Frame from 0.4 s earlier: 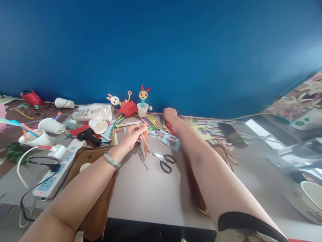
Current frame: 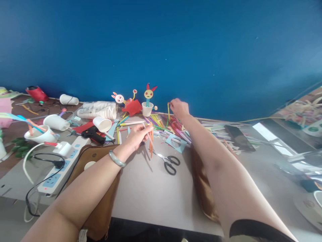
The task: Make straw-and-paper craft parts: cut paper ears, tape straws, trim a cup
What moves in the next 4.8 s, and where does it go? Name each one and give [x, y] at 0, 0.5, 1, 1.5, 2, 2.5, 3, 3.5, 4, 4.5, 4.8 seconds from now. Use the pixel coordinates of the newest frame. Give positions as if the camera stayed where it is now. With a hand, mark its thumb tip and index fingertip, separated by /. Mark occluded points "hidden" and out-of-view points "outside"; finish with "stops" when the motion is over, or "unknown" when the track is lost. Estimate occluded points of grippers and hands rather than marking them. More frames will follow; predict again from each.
white straw: [148, 134] [151, 141] [155, 146] [159, 151] [154, 134] [157, 148] [151, 147] [150, 145] [147, 143] [149, 146] [152, 146]
bunch of orange straws: [151, 141] [151, 141] [153, 143] [156, 144] [174, 128] [170, 132] [177, 122] [175, 121] [163, 132] [164, 140] [162, 141]
short orange straw: hidden hidden hidden hidden [162, 144] [164, 146] [164, 169] stops
long orange straw: [169, 112] [168, 124] [160, 143] [158, 146] hidden hidden hidden hidden hidden hidden hidden
left hand: [157, 126]/[150, 131] [156, 126]/[150, 131] [158, 128]/[155, 130] [161, 130]/[156, 132] [157, 124]/[153, 126] [161, 129]/[158, 132] [161, 130]/[157, 133] [156, 128]/[150, 134] [156, 133]/[152, 137] [159, 128]/[153, 135] [164, 136]/[159, 139]
right hand: [172, 105]/[171, 105] [169, 114]/[172, 117] [157, 133]/[159, 133] [157, 134]/[158, 135] [176, 120]/[177, 121] [172, 123]/[173, 125] [181, 113]/[181, 118] [181, 114]/[181, 118] [161, 136]/[161, 137] [162, 130]/[162, 132] [162, 129]/[163, 132]

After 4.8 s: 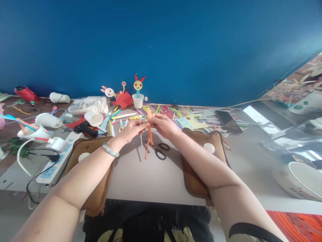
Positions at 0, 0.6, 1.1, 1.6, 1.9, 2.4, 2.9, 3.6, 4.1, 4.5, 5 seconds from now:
white straw: [141, 134] [140, 138] [138, 148] [138, 149] [138, 149] [138, 148] [135, 133] [134, 131] [132, 132] stops
bunch of orange straws: [150, 129] [149, 129] [150, 126] [150, 127] [150, 127] [150, 127] [147, 130] [142, 130] [140, 131] stops
black-handled scissors: [158, 149] [158, 149] [158, 149] [158, 149] [158, 149] [158, 149] [158, 149] [158, 149] [160, 148] [168, 149] [184, 124]
left hand: [151, 123]/[148, 128] [151, 124]/[145, 130] [154, 133]/[148, 137] [154, 133]/[147, 137] [154, 133]/[147, 137] [155, 132]/[148, 137] [144, 114]/[145, 117] [145, 115]/[144, 120] [144, 115]/[143, 120] stops
right hand: [148, 117]/[151, 120] [148, 120]/[150, 122] [150, 118]/[152, 120] [149, 118]/[151, 120] [150, 118]/[152, 120] [149, 118]/[152, 120] [144, 120]/[147, 122] [146, 128]/[149, 129] [166, 153]/[164, 148] [177, 154]/[177, 152] [182, 126]/[185, 123]

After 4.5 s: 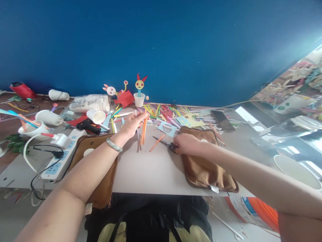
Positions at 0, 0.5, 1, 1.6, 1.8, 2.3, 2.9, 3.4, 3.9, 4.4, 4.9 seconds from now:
white straw: [137, 129] [138, 131] [137, 124] [135, 115] [135, 115] [137, 115] [135, 115] [134, 115] [131, 115] [131, 114] [137, 118]
black-handled scissors: [169, 145] [185, 121] [156, 127] [152, 129] [151, 130] [152, 130] [153, 130] [153, 130] [154, 131] [155, 130] [167, 124]
right hand: [178, 150]/[178, 148] [184, 123]/[187, 121] [149, 134]/[153, 131] [143, 139]/[147, 138] [143, 140]/[147, 138] [144, 141]/[147, 139] [145, 139]/[148, 139] [144, 140]/[148, 138] [145, 140]/[149, 138] [145, 138]/[150, 137] [163, 133]/[170, 128]

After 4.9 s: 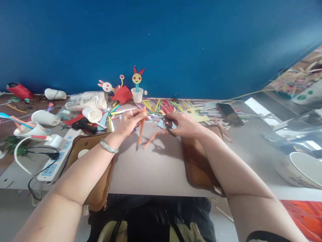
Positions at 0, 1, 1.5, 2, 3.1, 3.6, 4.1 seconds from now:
white straw: [132, 116] [138, 120] [138, 119] [136, 126] [139, 120] [141, 121] [141, 118]
bunch of orange straws: [142, 128] [143, 135] [142, 135] [143, 133] [149, 133] [162, 119] [162, 119]
black-handled scissors: [165, 121] [164, 126] [163, 124] [165, 123] [163, 130] stops
left hand: [147, 113]/[147, 116] [154, 123]/[153, 126] [154, 122]/[153, 125] [151, 116]/[149, 120] [153, 116]/[151, 121] [143, 112]/[140, 113] [142, 109]/[141, 113]
right hand: [161, 131]/[169, 125] [160, 135]/[172, 131] [161, 129]/[170, 129] [170, 127]/[173, 125] [145, 131]/[149, 136] [157, 117]/[158, 124] [159, 118]/[157, 121]

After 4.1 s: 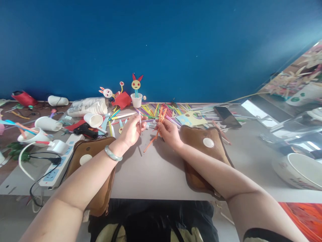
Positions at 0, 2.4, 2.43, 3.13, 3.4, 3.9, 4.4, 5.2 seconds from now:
white straw: [140, 122] [159, 86] [159, 85] [239, 138] outside [152, 133] [152, 140] [152, 149]
bunch of orange straws: [160, 123] [165, 74] [165, 73] [256, 132] outside [155, 132] [157, 134] [151, 140]
left hand: [142, 113]/[140, 117] outside outside [145, 135]/[141, 128] [155, 135]/[154, 129] [153, 126]/[153, 131] [152, 128]/[151, 128] [154, 131]/[148, 131]
right hand: [158, 122]/[156, 125] [154, 71]/[156, 81] [154, 68]/[155, 79] [246, 134]/[232, 144] [309, 125]/[287, 137] [150, 130]/[152, 136] [153, 132]/[152, 137] [148, 140]/[145, 145]

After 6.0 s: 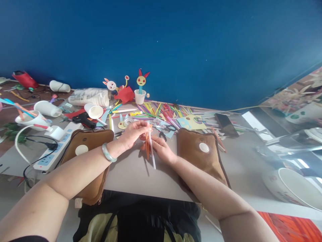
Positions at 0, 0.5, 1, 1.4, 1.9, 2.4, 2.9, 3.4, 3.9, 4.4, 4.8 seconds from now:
white straw: [152, 148] [154, 145] [148, 134] stops
right hand: [147, 138]/[141, 142] [148, 135]/[143, 141] [147, 138]/[149, 145] [148, 138]/[148, 145] [148, 137]/[146, 143] [146, 138]/[144, 146] stops

